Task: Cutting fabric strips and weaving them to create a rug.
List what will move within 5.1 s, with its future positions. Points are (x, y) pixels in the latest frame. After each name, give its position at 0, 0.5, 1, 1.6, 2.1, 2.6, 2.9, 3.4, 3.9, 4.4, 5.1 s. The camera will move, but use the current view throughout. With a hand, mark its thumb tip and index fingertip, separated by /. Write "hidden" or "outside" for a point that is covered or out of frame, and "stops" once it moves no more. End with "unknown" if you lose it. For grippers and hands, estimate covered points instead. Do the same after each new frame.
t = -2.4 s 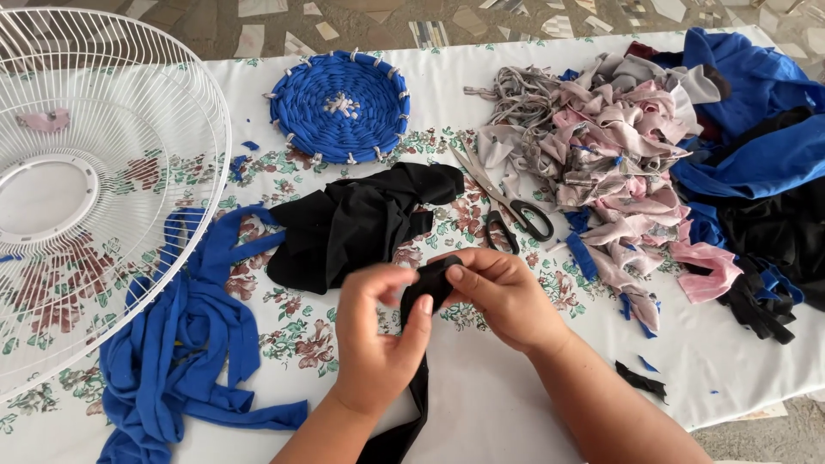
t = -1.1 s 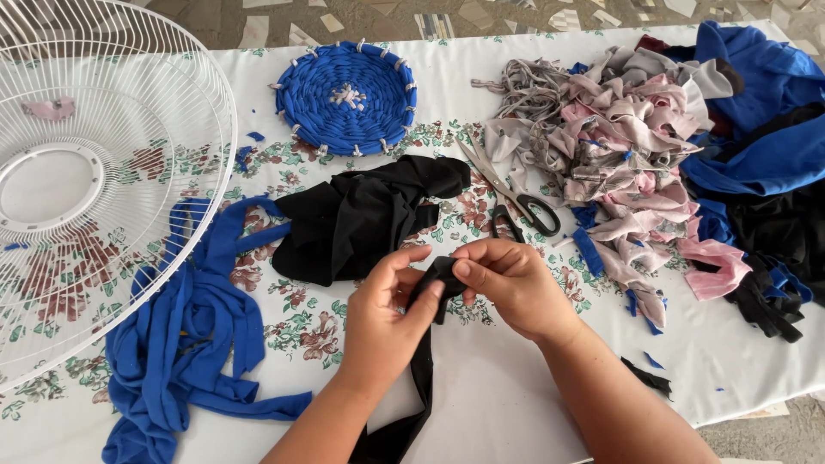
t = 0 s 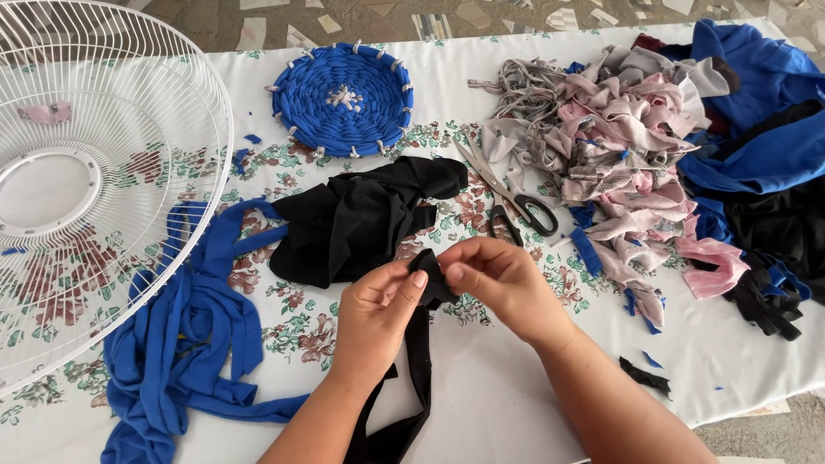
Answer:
black-handled scissors: (508, 198) (508, 198) (508, 198) (508, 198) (511, 210) (463, 249) (432, 274) (432, 274) (433, 275) (472, 217) (500, 210)
left hand: (421, 281)/(427, 270) (445, 293)/(436, 265) (433, 295)/(433, 283) (427, 287)/(409, 266) (410, 275)/(385, 263) (373, 261)/(347, 249) (375, 261)/(342, 259) (384, 263)/(347, 263) (384, 263)/(349, 262) (390, 266)/(363, 255) (425, 290)/(399, 244)
right hand: (453, 272)/(444, 261) (448, 291)/(451, 281) (450, 284)/(449, 274) (446, 278)/(445, 274) (507, 242)/(536, 218) (468, 308)/(469, 273) (446, 333)/(458, 274) (445, 326)/(462, 282) (445, 322)/(460, 285) (481, 259)/(485, 239) (436, 292)/(446, 293)

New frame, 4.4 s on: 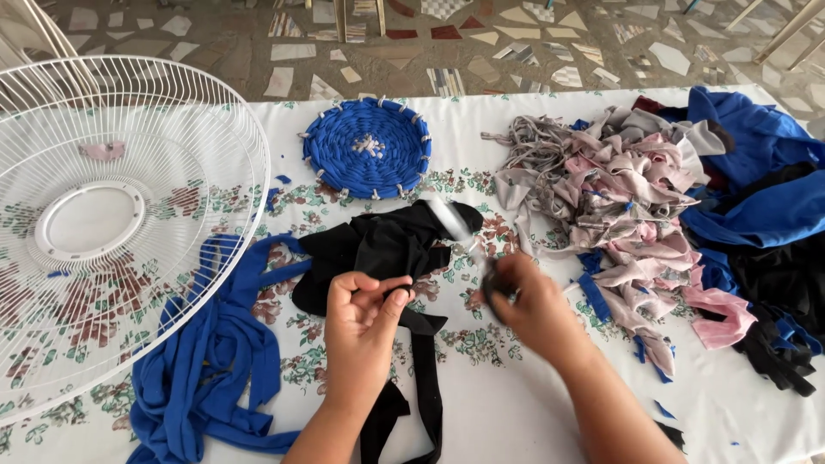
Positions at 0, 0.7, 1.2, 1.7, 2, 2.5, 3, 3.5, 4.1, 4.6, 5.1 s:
black-handled scissors: (480, 258) (505, 257) stops
long black fabric strip: (427, 380) (429, 394) (432, 397) (432, 403) (429, 398) (429, 398) (433, 388) (453, 379) (525, 346) (479, 296) (506, 358)
left hand: (402, 301)/(376, 289) (434, 324)/(410, 279) (430, 317)/(427, 296) (457, 333)/(454, 304) (445, 326)/(442, 321) (429, 327)/(420, 304) (454, 333)/(417, 281) (430, 306)/(419, 291) (526, 403)/(511, 434) (459, 334)/(469, 368) (495, 431)/outside
right hand: (488, 295)/(492, 275) (445, 326)/(454, 327) (464, 306)/(442, 299) (463, 310)/(461, 310) (466, 304)/(462, 314) (455, 341)/(439, 321) (473, 289)/(469, 292) (505, 258)/(500, 261) (535, 226)/(542, 240) (537, 232)/(527, 255) (529, 231)/(519, 252)

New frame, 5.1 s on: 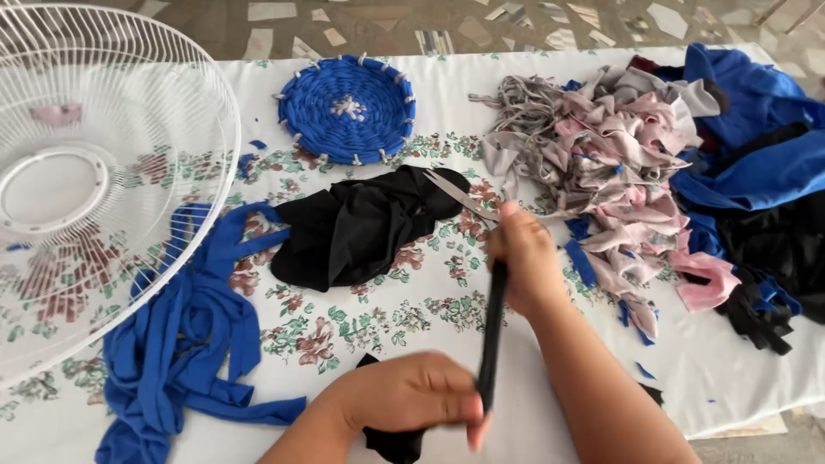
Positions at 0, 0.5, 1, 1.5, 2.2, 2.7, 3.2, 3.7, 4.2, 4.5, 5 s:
long black fabric strip: (491, 335) (494, 314) (444, 305) (437, 343) (480, 347) (458, 355) (445, 349) (471, 348) (466, 343) stops
wide black fabric piece: (358, 226) (358, 226) (358, 226) (384, 267) (414, 272) (401, 280) (405, 266) (386, 267) (383, 255) stops
left hand: (479, 408)/(467, 443) (501, 386)/(510, 404) (470, 344)/(435, 347) (390, 288)/(392, 278) (432, 315)/(438, 302) (404, 319)/(382, 225) (368, 263)/(354, 234) (451, 323)/(451, 288) (418, 309)/(420, 294) (457, 323)/(435, 284) (429, 299)/(429, 285)
right hand: (513, 207)/(503, 228) (515, 213)/(510, 231) (454, 265)/(464, 265) (454, 266)/(426, 280) (470, 257)/(460, 280) (454, 395)/(455, 385) (507, 267)/(509, 266) (469, 302)/(456, 298) (461, 289)/(462, 289) (456, 293)/(442, 302) (453, 293)/(451, 284)

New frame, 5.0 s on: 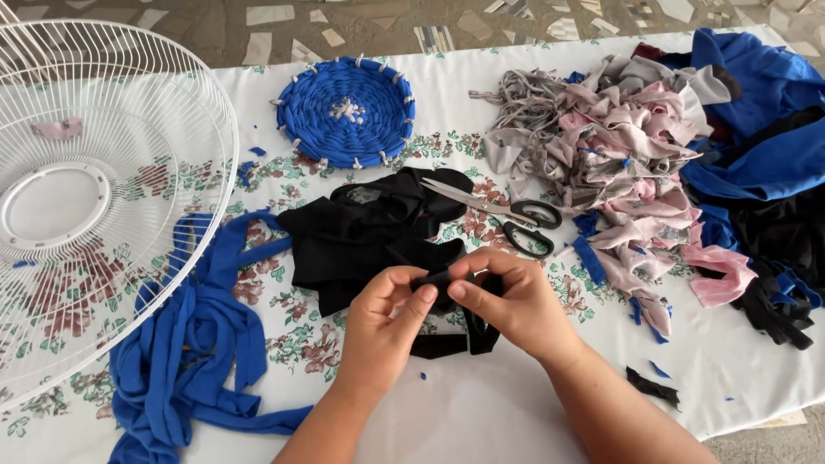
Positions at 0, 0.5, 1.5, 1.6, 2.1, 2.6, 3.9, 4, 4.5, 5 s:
black-handled scissors: (500, 211) (500, 211) (500, 211) (500, 211) (500, 211) (487, 220) (422, 288) (423, 285) (424, 271) (497, 217)
long black fabric strip: (467, 340) (463, 339) (452, 337) (454, 333) (444, 313) (403, 341) stops
left hand: (432, 296)/(432, 282) (440, 299)/(430, 296) (436, 292)/(428, 281) (431, 288)/(424, 280) (421, 283)/(415, 275) (383, 269)/(375, 269) (370, 265)/(356, 268) (369, 264)/(356, 268) (369, 270)/(357, 264) (390, 275)/(384, 265)
right hand: (456, 289)/(454, 280) (450, 294)/(454, 286) (442, 289)/(444, 284) (442, 285)/(441, 281) (467, 248)/(466, 242) (513, 250)/(527, 235) (436, 340)/(459, 300) (434, 340)/(459, 299) (450, 316)/(454, 295) (498, 242)/(504, 223)

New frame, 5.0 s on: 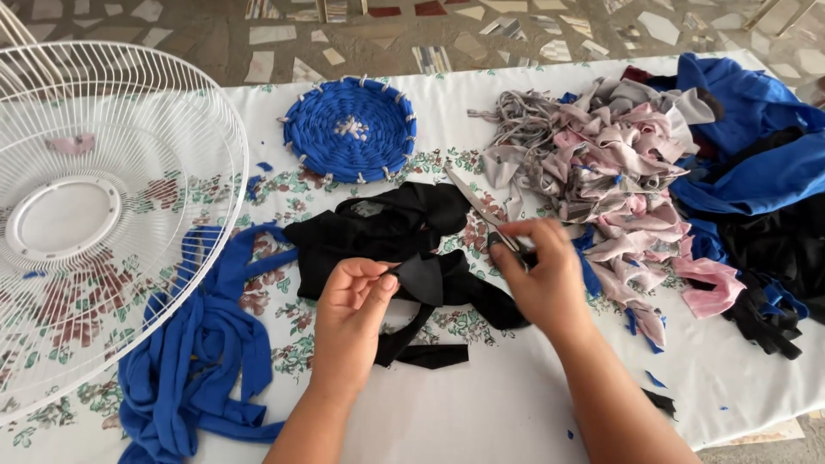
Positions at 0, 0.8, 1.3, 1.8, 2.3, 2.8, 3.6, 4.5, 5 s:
long black fabric strip: (415, 351) (443, 353) (440, 356) (424, 355) (429, 353) (429, 354) (446, 347) (450, 349) (455, 352)
wide black fabric piece: (397, 251) (381, 244) (378, 258) (380, 268) (355, 272) (360, 267) (376, 255) (386, 253) (373, 266)
left hand: (391, 283)/(384, 273) (444, 318)/(414, 263) (440, 320)/(437, 303) (393, 274)/(389, 269) (434, 295)/(432, 285) (430, 291)/(433, 282) (437, 304)/(440, 285) (429, 308)/(430, 292) (442, 315)/(447, 313)
right hand: (496, 251)/(503, 232) (446, 307)/(451, 298) (453, 311)/(459, 299) (479, 269)/(452, 255) (450, 279)/(440, 274) (439, 299)/(440, 288) (458, 286)/(460, 282) (446, 312)/(449, 300) (456, 291)/(452, 282)

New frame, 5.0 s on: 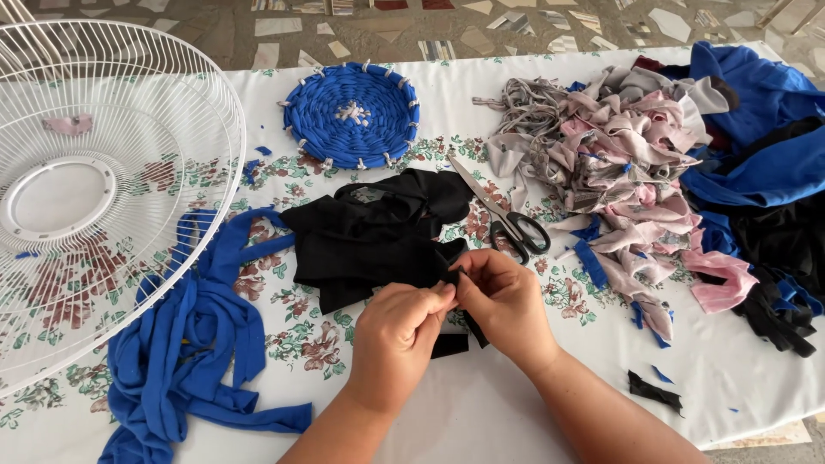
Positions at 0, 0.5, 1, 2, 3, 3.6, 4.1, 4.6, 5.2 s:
long black fabric strip: (456, 338) (444, 340) (413, 290) (415, 224) (426, 277) (442, 292) (447, 295) (454, 302) (449, 287)
wide black fabric piece: (376, 245) (373, 244) (384, 241) (355, 240) stops
left hand: (443, 305)/(448, 302) (442, 300)/(440, 279) (330, 240)/(342, 242) (298, 228)/(278, 214) (448, 312)/(415, 258) (438, 306)/(403, 234) (426, 291)/(425, 284) (442, 313)/(444, 294) (427, 290)/(425, 278)
right hand: (457, 283)/(453, 273) (456, 289)/(460, 279) (461, 319)/(455, 317) (560, 273)/(533, 218) (450, 303)/(441, 295) (441, 299)/(439, 288) (446, 302)/(443, 284) (433, 337)/(442, 323) (492, 264)/(468, 252)

